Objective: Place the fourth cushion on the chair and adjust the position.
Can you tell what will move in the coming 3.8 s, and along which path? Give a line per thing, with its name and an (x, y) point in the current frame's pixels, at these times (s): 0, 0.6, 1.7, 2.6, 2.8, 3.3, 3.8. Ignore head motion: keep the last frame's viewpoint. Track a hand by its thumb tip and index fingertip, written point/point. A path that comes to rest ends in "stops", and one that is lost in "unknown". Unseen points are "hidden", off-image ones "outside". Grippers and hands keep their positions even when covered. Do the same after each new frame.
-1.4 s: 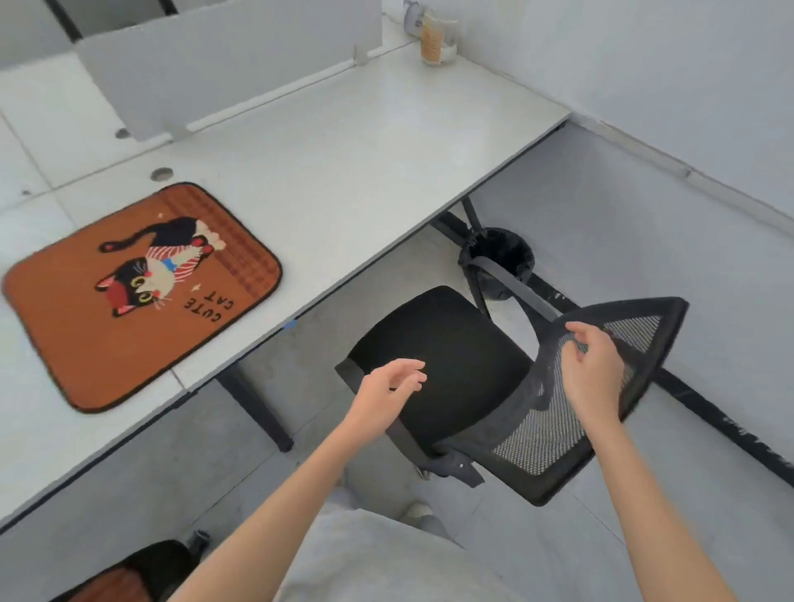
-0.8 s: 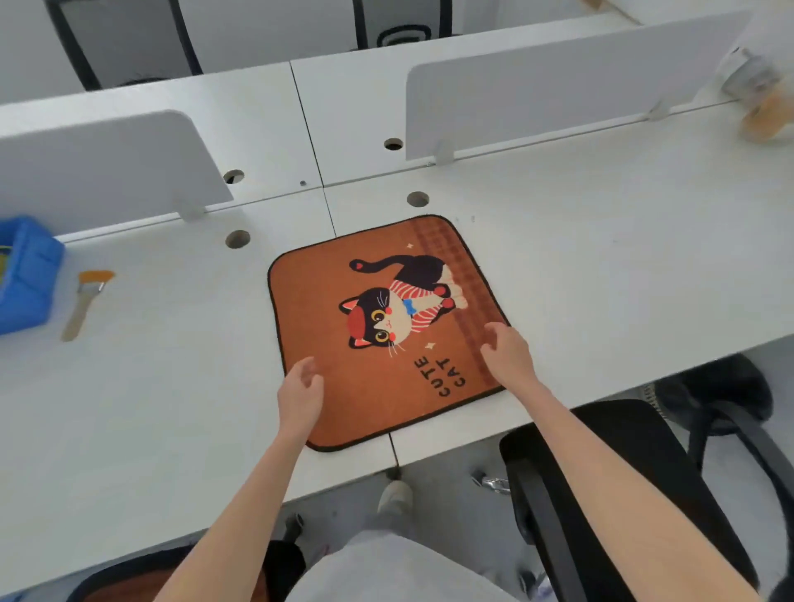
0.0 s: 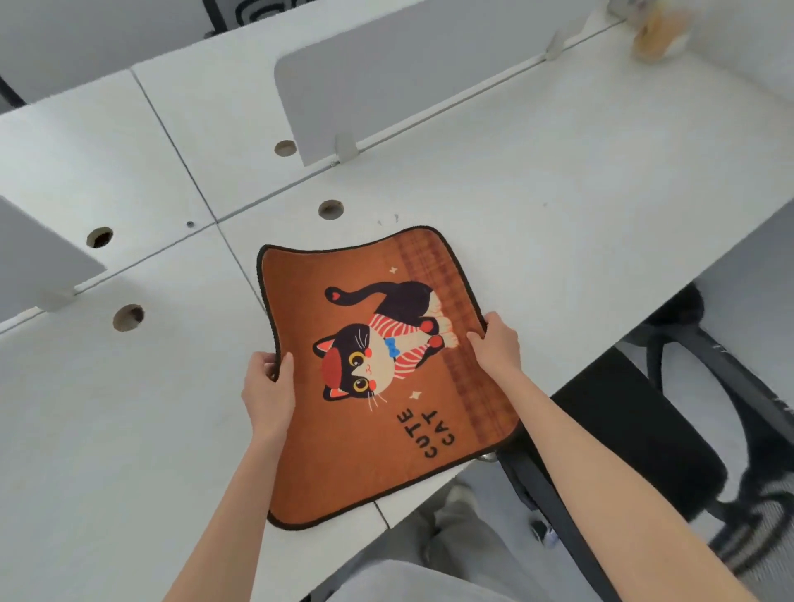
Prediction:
orange cat-print cushion: (382, 370) (701, 438) (600, 433) (632, 424) (624, 425) (602, 428) (601, 431)
left hand: (286, 350)/(283, 355) (639, 391)/(634, 387) (559, 386)/(549, 369) (581, 437)/(580, 442) (600, 476)/(602, 478) (545, 417)/(533, 401) (530, 399)/(527, 381)
right hand: (468, 326)/(475, 321) outside (638, 489)/(669, 503) (705, 426)/(706, 405) (695, 414)/(695, 388) (641, 497)/(672, 511) (654, 497)/(667, 499)

